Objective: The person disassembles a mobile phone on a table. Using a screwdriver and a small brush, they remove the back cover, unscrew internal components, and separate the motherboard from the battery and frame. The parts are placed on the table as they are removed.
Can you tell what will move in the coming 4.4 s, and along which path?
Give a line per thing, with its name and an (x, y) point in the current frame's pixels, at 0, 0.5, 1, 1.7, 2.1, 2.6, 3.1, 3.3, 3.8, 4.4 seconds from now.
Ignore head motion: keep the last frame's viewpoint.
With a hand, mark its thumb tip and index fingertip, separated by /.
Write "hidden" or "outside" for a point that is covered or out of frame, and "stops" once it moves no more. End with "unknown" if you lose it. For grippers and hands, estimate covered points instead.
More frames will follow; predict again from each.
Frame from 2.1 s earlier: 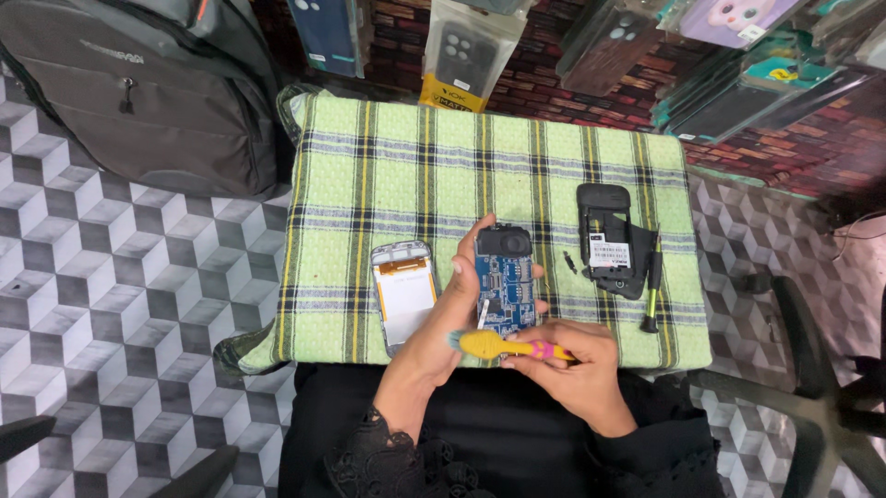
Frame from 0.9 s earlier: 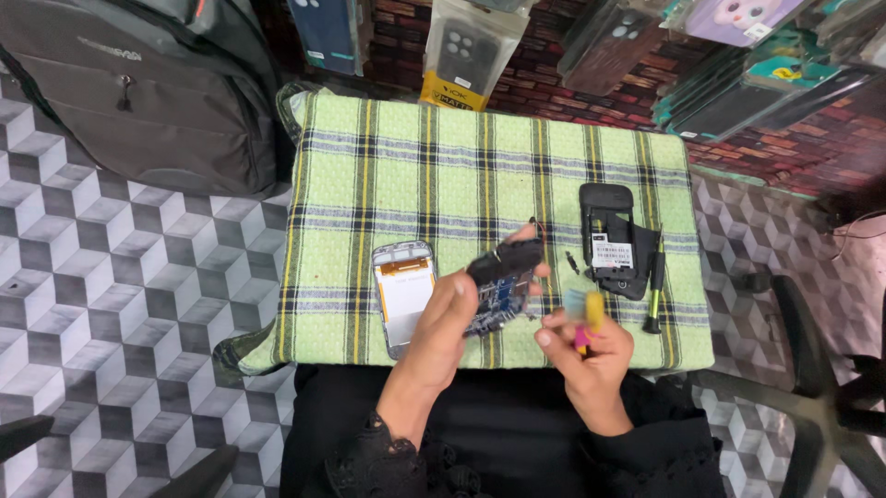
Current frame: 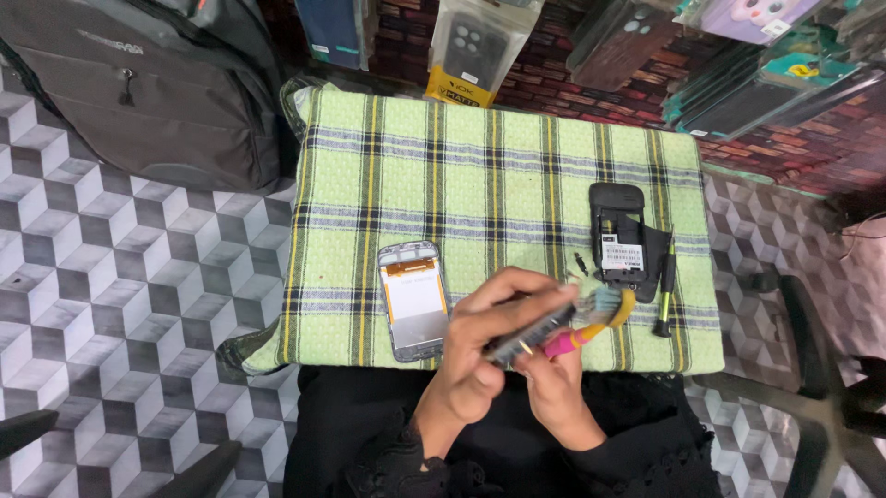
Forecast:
yellow and pink toothbrush: (581, 336) (561, 315) (588, 247) (618, 257) (638, 252) (595, 226) (495, 231) (469, 241) (466, 253) (481, 233)
blue phone motherboard: (529, 336) (483, 294) (558, 263) (588, 276) (594, 264) (565, 254) (495, 282) (489, 308) stops
phone front housing with white screen backing: (414, 300) (414, 300) (414, 300) (414, 300) (414, 300) (435, 338) (434, 359) (435, 371) (448, 379) (459, 380)
left hand: (475, 374)/(567, 293) (422, 293)/(489, 225) (501, 281)/(497, 258) (518, 298)/(521, 286) (488, 287)/(468, 234) (417, 300)/(385, 266) (400, 285)/(388, 274) (399, 291)/(384, 284) (419, 297)/(397, 282) (430, 286)/(409, 253)
right hand: (526, 351)/(523, 321) (522, 327)/(515, 307) (557, 295)/(548, 299) (576, 297)/(570, 304) (586, 293)/(578, 299) (569, 275)/(559, 298) (497, 280)/(502, 300) (482, 287)/(492, 296) (485, 293)/(493, 275) (497, 278)/(506, 259)

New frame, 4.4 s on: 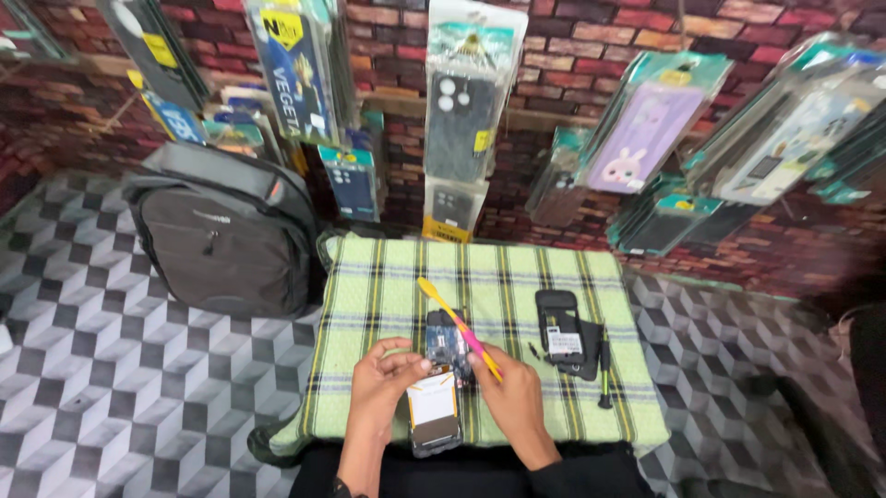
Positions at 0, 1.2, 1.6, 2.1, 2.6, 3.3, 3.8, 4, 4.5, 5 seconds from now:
yellow and pink toothbrush: (461, 328) (471, 347) (462, 388) (484, 393) (542, 356) (436, 348) (428, 334) (450, 325) (544, 309) (560, 321)
blue phone motherboard: (446, 346) (446, 346) (446, 346) (446, 346) (441, 345) (433, 345) (431, 341) (437, 340) (503, 325) (516, 345)
phone front housing with white screen backing: (433, 407) (433, 333) (417, 323) (416, 326) (435, 340) (333, 351) (334, 351) (335, 352) (404, 343) (430, 352)
left hand: (424, 366)/(410, 344) (398, 331)/(424, 319) (385, 330)/(410, 316) (385, 332)/(411, 318) (409, 333)/(431, 329) (320, 354)/(321, 343) (322, 354)/(325, 342) (322, 354)/(325, 342) (386, 338)/(402, 329) (418, 335)/(440, 333)
right hand: (474, 360)/(482, 348) (499, 380)/(498, 360) (493, 411)/(490, 387) (517, 409)/(513, 398) (551, 370)/(542, 373) (435, 380)/(464, 357) (428, 370)/(459, 346) (445, 370)/(468, 363) (549, 336)/(515, 320) (562, 366)/(524, 335)

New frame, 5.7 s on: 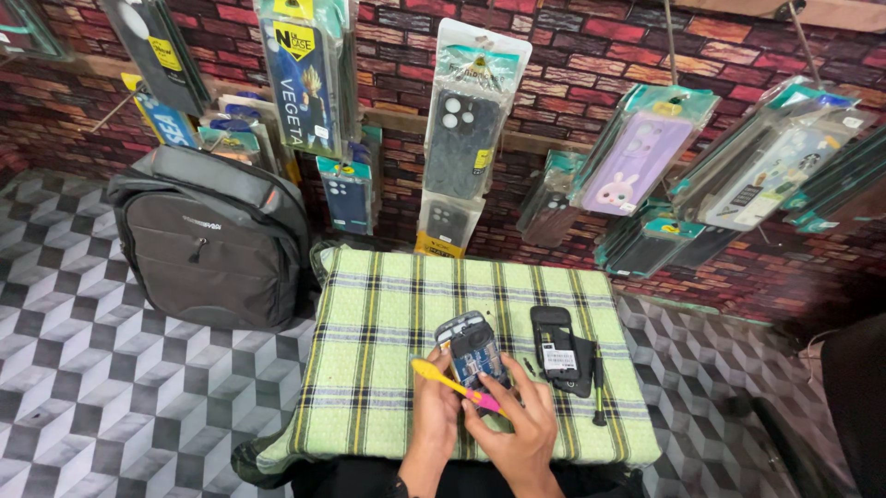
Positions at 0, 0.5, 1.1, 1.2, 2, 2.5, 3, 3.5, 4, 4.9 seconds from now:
yellow and pink toothbrush: (461, 389) (461, 396) (457, 402) (456, 402) (615, 369) (608, 379) (607, 354) (608, 359) (579, 345) (600, 329)
blue phone motherboard: (478, 361) (481, 361) (484, 363) (483, 365) (499, 403) (503, 398) (510, 395) (509, 405) (501, 412) (451, 375)
phone front housing with white screen backing: (458, 340) (467, 342) (474, 355) (473, 357) (497, 399) (501, 395) (508, 393) (507, 400) (499, 407) (447, 370)
left hand: (442, 355)/(449, 343) (449, 354)/(467, 340) (466, 354)/(479, 341) (467, 350)/(480, 341) (497, 375)/(502, 378) (504, 379)/(497, 384) (512, 388)/(506, 386) (507, 382)/(500, 382) (495, 377)/(503, 375) (422, 353)/(440, 340)
right hand: (470, 404)/(484, 375) (477, 403)/(488, 375) (476, 404)/(486, 371) (479, 409)/(484, 375) (551, 371)/(540, 360) (540, 375)/(550, 355) (540, 379)/(545, 355) (540, 378)/(555, 367) (559, 364)/(543, 351) (609, 361)/(616, 342)

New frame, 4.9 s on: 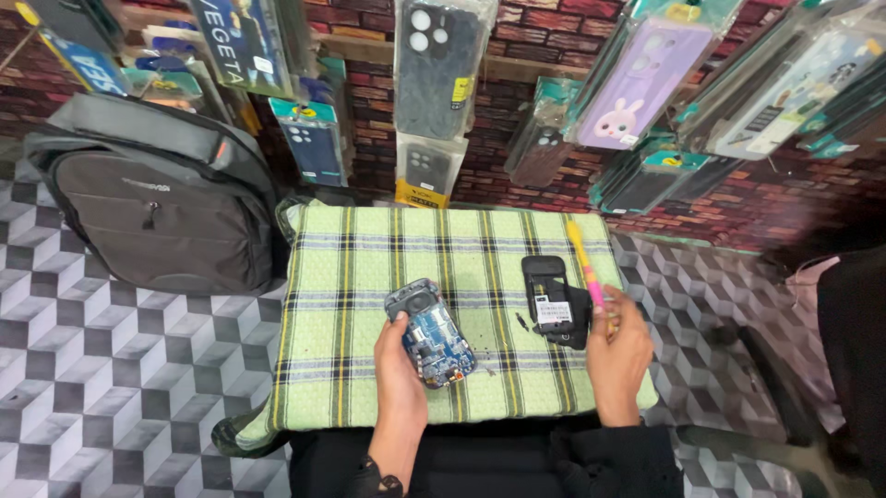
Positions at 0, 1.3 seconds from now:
right hand: (601, 309)/(608, 289) (521, 325)/(572, 283)

